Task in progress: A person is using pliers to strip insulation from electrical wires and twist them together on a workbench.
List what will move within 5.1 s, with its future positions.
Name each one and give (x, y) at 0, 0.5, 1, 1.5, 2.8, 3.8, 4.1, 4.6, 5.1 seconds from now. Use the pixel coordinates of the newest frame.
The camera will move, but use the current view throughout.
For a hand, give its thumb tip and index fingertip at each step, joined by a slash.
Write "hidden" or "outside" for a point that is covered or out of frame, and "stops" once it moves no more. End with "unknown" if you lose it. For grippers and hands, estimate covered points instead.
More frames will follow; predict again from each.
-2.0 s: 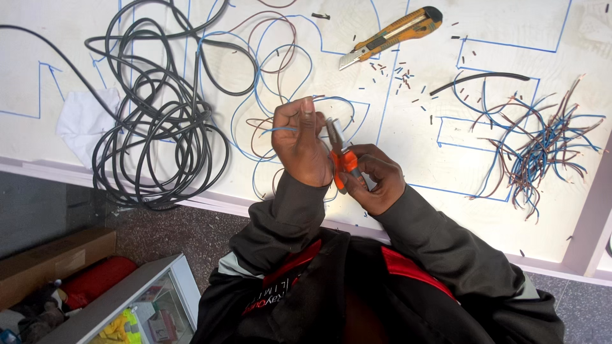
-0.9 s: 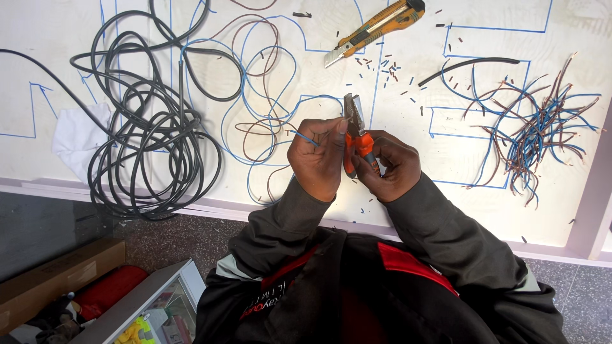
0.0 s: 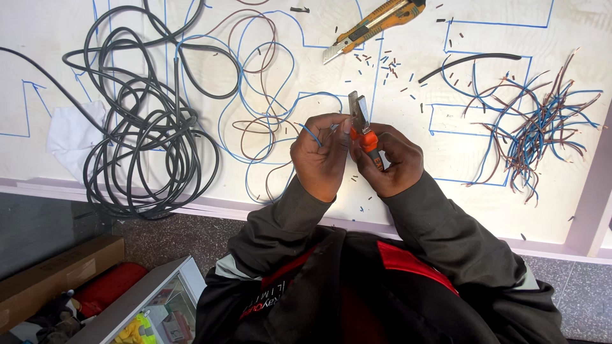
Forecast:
orange-handled pliers: (363, 136) (362, 135) (366, 139) (365, 137) (365, 139) (356, 146) (396, 106) (350, 129) (340, 137)
short blue wire piece: (316, 139) (314, 139) (320, 137) (318, 136) (330, 130) (327, 164) (345, 189) (338, 143) (338, 124)
left hand: (342, 124)/(345, 119) (342, 127)/(341, 127) (341, 125)/(343, 134) (341, 124)/(343, 135) (339, 124)/(350, 136) (359, 131)/(339, 158) (381, 155)/(355, 163) (363, 123)/(347, 154) (361, 123)/(353, 133)
right hand: (358, 147)/(366, 151) (354, 148)/(364, 151) (357, 148)/(368, 155) (354, 145)/(365, 153) (354, 145)/(364, 150) (338, 156)/(346, 165) (390, 113)/(369, 123) (354, 140)/(362, 149) (376, 131)/(378, 119)

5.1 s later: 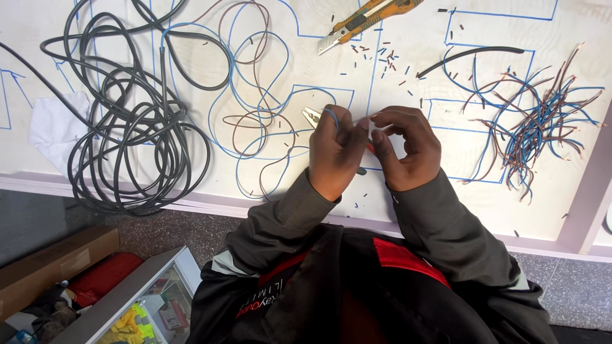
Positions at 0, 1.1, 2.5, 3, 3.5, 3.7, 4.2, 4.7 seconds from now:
short blue wire piece: (337, 121) (414, 130) hidden hidden hidden hidden hidden hidden
long blue wire: (234, 90) (234, 90) (249, 70) (248, 76) (249, 74) (249, 82) (253, 93) (253, 77)
long brown wire: (256, 83) (256, 83) (257, 65) (255, 74) (264, 67) (260, 73) (258, 83) (260, 80)
left hand: (360, 122)/(352, 131) (390, 150)/(399, 157) (240, 121)/(257, 117) (236, 114)/(241, 110) (245, 107)/(254, 108) (284, 124)/(291, 99) (307, 151)/(322, 152) (222, 113)/(229, 98)
right hand: (376, 130)/(378, 118) (431, 117)/(433, 114) (365, 132)/(378, 126) (314, 166)/(311, 159) (307, 163)/(312, 156) (343, 129)/(340, 126) (335, 130)/(327, 125) (315, 156)/(316, 145)

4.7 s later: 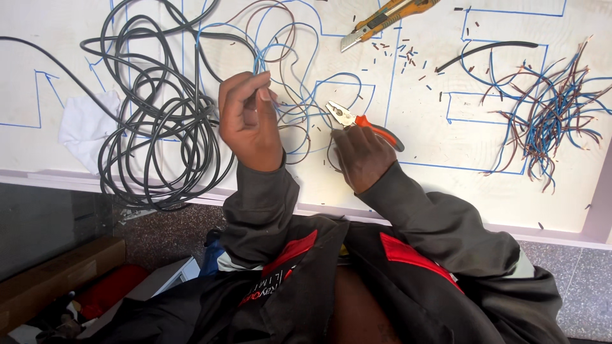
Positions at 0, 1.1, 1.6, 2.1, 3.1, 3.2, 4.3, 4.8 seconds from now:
long blue wire: (273, 76) (272, 94) (267, 93) (275, 75) (273, 83) stops
long brown wire: (287, 71) (284, 75) (281, 74) (273, 63) (281, 68) stops
left hand: (261, 90)/(267, 77) (329, 123)/(344, 116) (323, 129)/(328, 129) (308, 96)/(310, 96) (349, 124)/(345, 120) (348, 123)/(346, 119) (352, 125)/(350, 122) (346, 120)/(351, 119)
right hand: (337, 145)/(337, 135) (346, 145)/(345, 144) (358, 134)/(359, 128) (374, 132)/(371, 121) (376, 110)/(373, 93) (366, 124)/(360, 105) (368, 125)/(362, 117) (365, 121)/(361, 118)

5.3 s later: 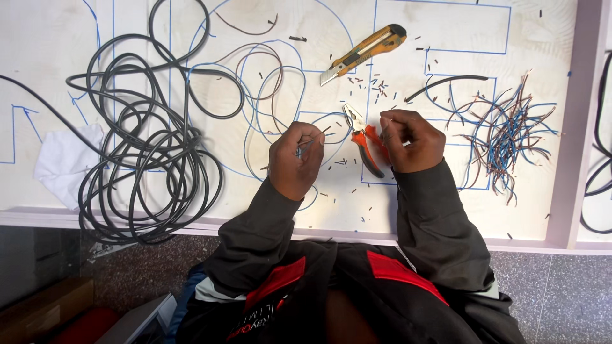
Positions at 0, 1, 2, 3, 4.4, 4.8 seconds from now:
orange-handled pliers: (361, 135) (361, 124) (333, 148) (332, 151) (334, 152) (337, 149)
right hand: (386, 120)/(388, 116) (350, 134)/(364, 142) (334, 161)/(341, 163) stops

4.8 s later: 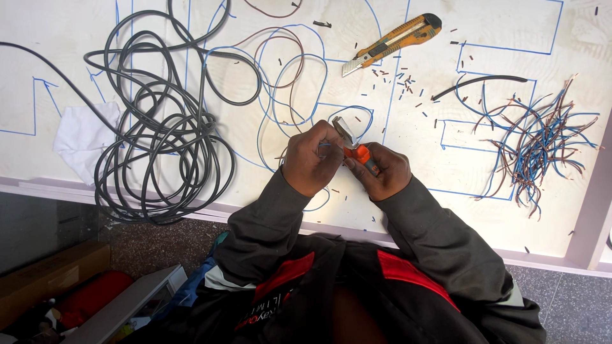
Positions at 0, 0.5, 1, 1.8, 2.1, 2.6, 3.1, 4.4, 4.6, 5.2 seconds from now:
orange-handled pliers: (356, 149) (358, 149) (357, 148) (356, 148) (356, 150) (356, 151) (380, 132) (381, 148) stops
long blue wire: (277, 99) (278, 98) (277, 98) (280, 98) (279, 98) (280, 98) (281, 103) (290, 101) stops
long brown wire: (292, 88) (292, 87) (290, 87) (294, 86) (292, 87) (292, 86) (296, 89) (308, 96) stops
left hand: (337, 140)/(341, 145) (337, 139)/(341, 146) (333, 137)/(339, 145) (338, 139)/(340, 144) (340, 141)/(340, 147) (339, 140)/(339, 148) (345, 169)/(339, 163) (365, 136)/(362, 140) stops
right hand: (350, 157)/(356, 160) (352, 155)/(361, 159) (351, 157)/(359, 158) (351, 153)/(361, 156) (353, 156)/(363, 161) (349, 157)/(360, 159) (364, 141)/(354, 150) (371, 154)/(371, 159) (372, 152)/(375, 159) (370, 155)/(379, 161)

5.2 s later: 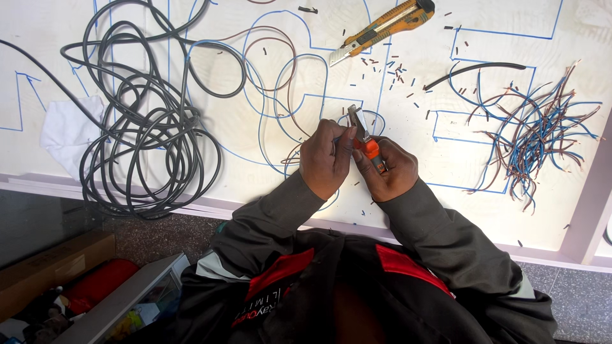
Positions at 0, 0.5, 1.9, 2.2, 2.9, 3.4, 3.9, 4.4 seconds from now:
orange-handled pliers: (365, 142) (370, 141) (369, 143) (369, 148) (386, 128) (376, 138) stops
long blue wire: (269, 96) (268, 96) (264, 106) (282, 111) (268, 104) (274, 111) (294, 119) (279, 123)
long brown wire: (287, 89) (286, 89) (282, 95) (290, 103) (279, 108) (285, 115) (305, 121) (291, 124)
left hand: (348, 131)/(346, 138) (348, 131)/(355, 133) (357, 145)/(356, 148) (365, 157)/(360, 149) (342, 149)/(346, 151) (368, 163)/(371, 168) (392, 176)/(397, 179) (378, 178)/(381, 180)
right hand: (356, 149)/(366, 156) (361, 147)/(370, 154) (364, 151)/(371, 163) (355, 160)/(364, 174) (378, 139)/(399, 142) (383, 168)/(384, 155) (404, 169)/(406, 166) (390, 178)/(394, 165)

